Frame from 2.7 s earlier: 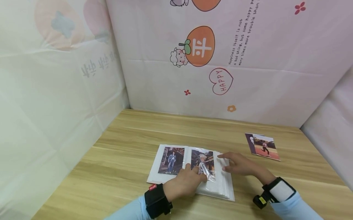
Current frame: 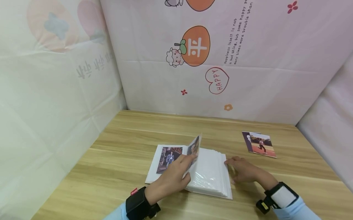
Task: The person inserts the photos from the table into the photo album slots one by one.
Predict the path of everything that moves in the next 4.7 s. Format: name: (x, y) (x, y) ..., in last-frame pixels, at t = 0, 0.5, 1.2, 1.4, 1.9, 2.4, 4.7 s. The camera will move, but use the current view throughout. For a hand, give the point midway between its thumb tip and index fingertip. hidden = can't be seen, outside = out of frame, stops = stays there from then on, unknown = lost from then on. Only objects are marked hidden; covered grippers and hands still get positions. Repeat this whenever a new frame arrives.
left hand: (196, 164) (192, 161) (168, 163) (165, 165) (163, 176) stops
right hand: (231, 173) (231, 173) (231, 173) (231, 173) (231, 173) (231, 173) (270, 150)

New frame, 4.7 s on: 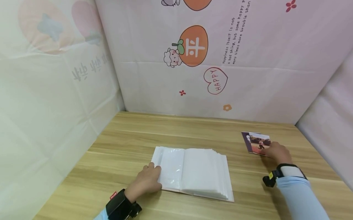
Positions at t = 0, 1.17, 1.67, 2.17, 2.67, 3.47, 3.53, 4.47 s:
photo of runner on red track: (261, 144) (258, 145) (257, 144) (256, 142) (255, 137) (228, 127) (224, 128) (198, 126)
left hand: (162, 181) (162, 182) (163, 181) (163, 181) (163, 181) (164, 181) (164, 180) (167, 175)
right hand: (270, 150) (271, 149) (272, 145) (271, 143) (268, 138) (241, 129) (238, 128) (213, 128)

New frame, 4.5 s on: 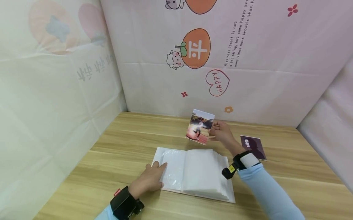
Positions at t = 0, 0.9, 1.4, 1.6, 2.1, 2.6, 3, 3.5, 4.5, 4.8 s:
photo of runner on red track: (200, 127) (180, 131) (178, 136) (178, 136) (178, 135) (177, 136) (176, 137) stops
right hand: (215, 130) (194, 133) (192, 138) (192, 137) (191, 136) (189, 136) stops

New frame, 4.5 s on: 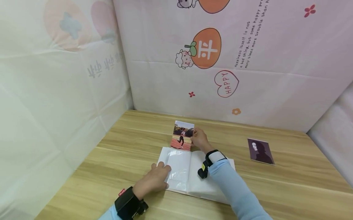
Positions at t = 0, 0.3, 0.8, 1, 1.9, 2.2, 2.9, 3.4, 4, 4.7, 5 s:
photo of runner on red track: (183, 136) (181, 137) (182, 138) (182, 139) (181, 143) (180, 147) (179, 151) (177, 156) (176, 161) (175, 165) (175, 166)
right hand: (195, 137) (193, 138) (195, 131) (194, 132) (192, 135) (191, 138) (190, 142) (189, 145) (188, 148) (187, 150) (186, 150)

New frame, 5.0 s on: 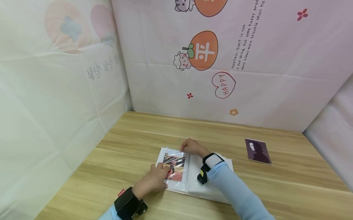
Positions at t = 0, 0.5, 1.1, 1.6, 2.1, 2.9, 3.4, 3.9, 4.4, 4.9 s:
left hand: (171, 180) (172, 180) (172, 180) (172, 179) (173, 178) (178, 180) (195, 185) (210, 196) stops
right hand: (185, 151) (186, 150) (199, 151) (215, 161) (222, 170) (223, 170) (224, 171) (224, 171) (225, 171) (231, 164)

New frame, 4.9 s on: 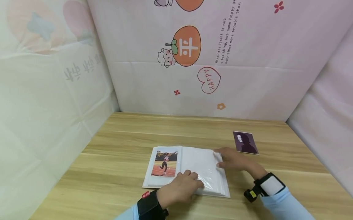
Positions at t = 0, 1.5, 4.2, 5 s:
dark purple portrait photo: (245, 142) (244, 142) (232, 131) (207, 130)
right hand: (219, 157) (249, 145) (244, 133) (220, 132)

